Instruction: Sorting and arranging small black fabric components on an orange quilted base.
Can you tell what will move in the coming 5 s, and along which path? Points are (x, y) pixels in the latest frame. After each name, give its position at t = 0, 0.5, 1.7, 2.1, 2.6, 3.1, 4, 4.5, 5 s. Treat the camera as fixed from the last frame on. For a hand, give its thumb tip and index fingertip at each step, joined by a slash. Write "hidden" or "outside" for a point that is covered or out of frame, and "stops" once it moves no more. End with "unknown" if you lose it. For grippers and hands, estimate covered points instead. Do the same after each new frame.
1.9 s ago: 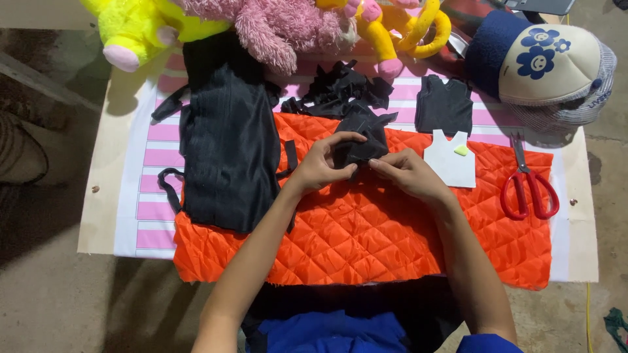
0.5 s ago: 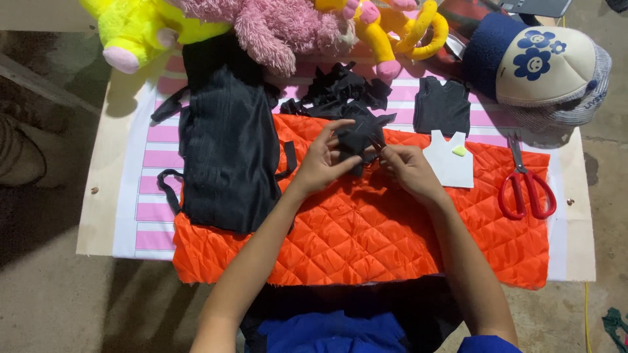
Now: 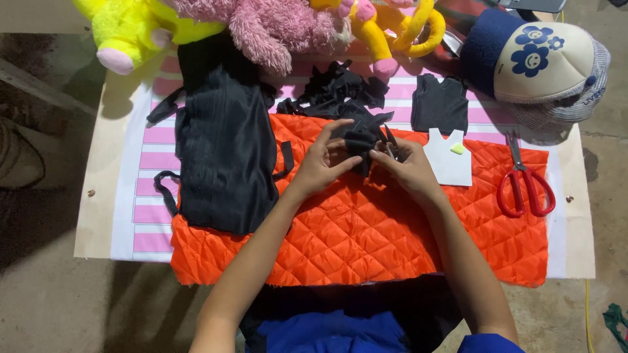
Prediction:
small black thread snips: (390, 143) (390, 147) (370, 155) (371, 162) (373, 164) hidden hidden hidden hidden
left hand: (360, 162)/(353, 120) (361, 164)/(360, 126) (354, 150)/(347, 122) (359, 161)/(358, 131) (361, 163)/(360, 131) (361, 166)/(361, 135) (361, 166)/(360, 132) (361, 166)/(358, 130) (362, 174)/(364, 137)
right hand: (371, 155)/(376, 159) (370, 158)/(373, 159) (376, 152)/(365, 163) (374, 154)/(371, 177) (374, 155)/(363, 157) (375, 160)/(363, 158) (374, 161)/(363, 156) (375, 160)/(363, 160) (373, 161)/(363, 169)

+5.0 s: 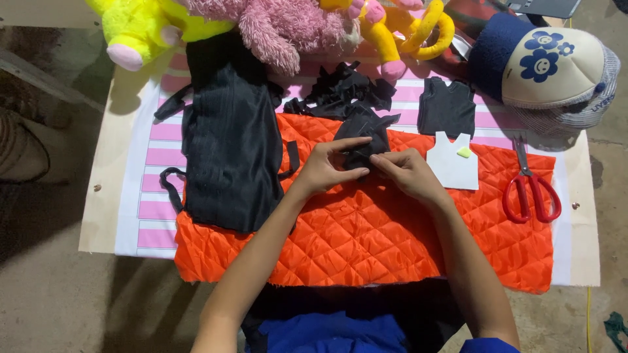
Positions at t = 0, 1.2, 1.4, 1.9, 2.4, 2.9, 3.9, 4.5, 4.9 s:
black vest-shaped fabric cutout: (361, 150) (360, 139) (361, 137) (361, 148) (359, 152) (369, 138) (403, 148) (446, 143) (472, 94)
small black thread snips: hidden (373, 151) (384, 164) (377, 168) (369, 172) (362, 176) hidden (392, 172) (392, 172)
left hand: (365, 173)/(366, 136) (346, 144)/(352, 117) (343, 141)/(348, 114) (353, 165)/(361, 135) (352, 169)/(364, 139) (348, 147)/(360, 123) (386, 143)/(390, 138) (402, 132)/(408, 124) (428, 83)/(432, 75)
right hand: (375, 160)/(365, 169) (381, 152)/(370, 149) (369, 163)/(364, 156) (376, 159)/(368, 174) (374, 161)/(364, 171) (366, 161)/(369, 160) (410, 159)/(409, 145) (444, 151)/(438, 148) (475, 94)/(466, 86)

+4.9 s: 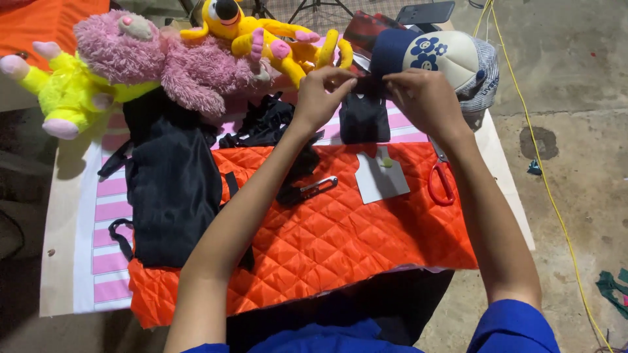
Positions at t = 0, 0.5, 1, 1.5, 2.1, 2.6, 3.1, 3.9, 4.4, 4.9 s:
black vest-shaped fabric cutout: (369, 86) (372, 91) (366, 88) (373, 92) (355, 101) stops
chalk-marked black fabric piece: (303, 160) (303, 160) (303, 160) (303, 160) (286, 162) (174, 228) (162, 201) (183, 214) (189, 202) (191, 206)
left hand: (352, 82)/(354, 74) (355, 116)/(356, 112) (353, 119)/(353, 115) (363, 119)/(362, 112) (308, 139)/(307, 136) (309, 142)/(311, 113) (239, 109)/(251, 112) (302, 152)/(300, 145) (284, 142)/(283, 123) (290, 142)/(280, 118)
right hand: (395, 84)/(385, 78) (388, 112)/(383, 107) (387, 115)/(382, 108) (375, 115)/(375, 109) (332, 145)/(336, 135) (316, 134)/(304, 128) (312, 165)/(307, 140) (306, 143)/(299, 132) (302, 108)/(315, 65) (309, 145)/(314, 138)

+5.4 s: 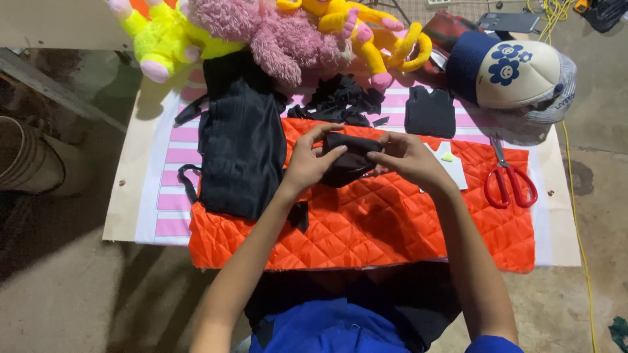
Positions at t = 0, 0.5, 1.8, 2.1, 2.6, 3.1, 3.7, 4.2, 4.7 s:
chalk-marked black fabric piece: (348, 157) (352, 163) (356, 154) (358, 157) (350, 159) (358, 169) stops
small black thread snips: (374, 172) (374, 172) (374, 172) (387, 168) (376, 172) (389, 150) (389, 136) (390, 140) (389, 148)
left hand: (344, 147)/(341, 124) (344, 149)/(346, 136) (349, 170)/(332, 128) (358, 175)/(348, 149) (346, 159)/(342, 145) (366, 163)/(363, 146) (366, 166)/(366, 147) (367, 162)/(365, 147) (365, 164)/(359, 148)
right hand: (372, 157)/(373, 152) (370, 156)/(368, 159) (383, 142)/(398, 108) (379, 175)/(383, 166) (394, 178)/(384, 165) (370, 160)/(376, 162) (373, 152)/(377, 156) (376, 159)/(376, 155) (373, 166)/(374, 164)

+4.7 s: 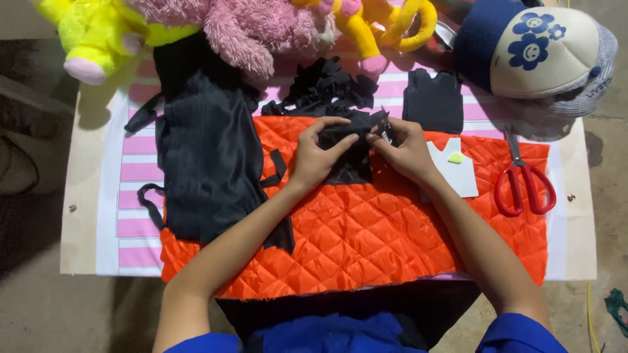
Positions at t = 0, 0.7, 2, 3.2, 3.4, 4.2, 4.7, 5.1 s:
small black thread snips: (387, 130) (386, 144) (379, 148) (378, 146) (378, 146) hidden hidden hidden
left hand: (359, 139)/(352, 119) (349, 138)/(337, 116) (359, 152)/(352, 123) (357, 152)/(351, 122) (358, 151)/(351, 121) (362, 153)/(354, 122) stops
right hand: (369, 139)/(371, 137) (387, 131)/(369, 137) (383, 146)/(370, 148) (382, 145)/(371, 150) (381, 144)/(372, 152) (381, 147)/(368, 145) (381, 148)/(368, 146) (379, 146)/(366, 149)

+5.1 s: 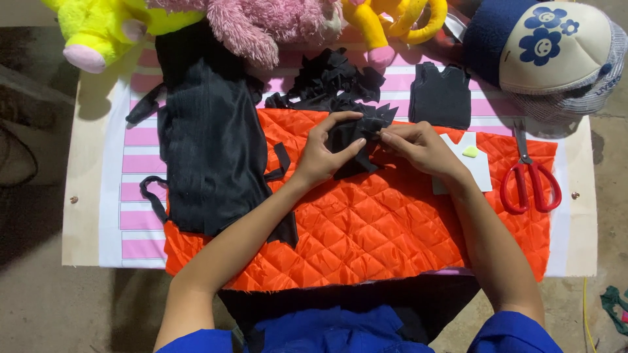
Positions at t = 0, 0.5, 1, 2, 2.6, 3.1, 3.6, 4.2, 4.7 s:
left hand: (367, 144)/(363, 114) (367, 150)/(367, 119) (367, 152)/(367, 120) (359, 136)/(356, 102) (368, 146)/(367, 116) (365, 149)/(367, 119) (366, 149)/(369, 121) (370, 154)/(371, 123) (369, 150)/(369, 115)
right hand: (385, 139)/(371, 142) (386, 142)/(380, 156) (386, 144)/(379, 157) (389, 136)/(378, 147) (387, 140)/(381, 156) (386, 143)/(384, 162) stops

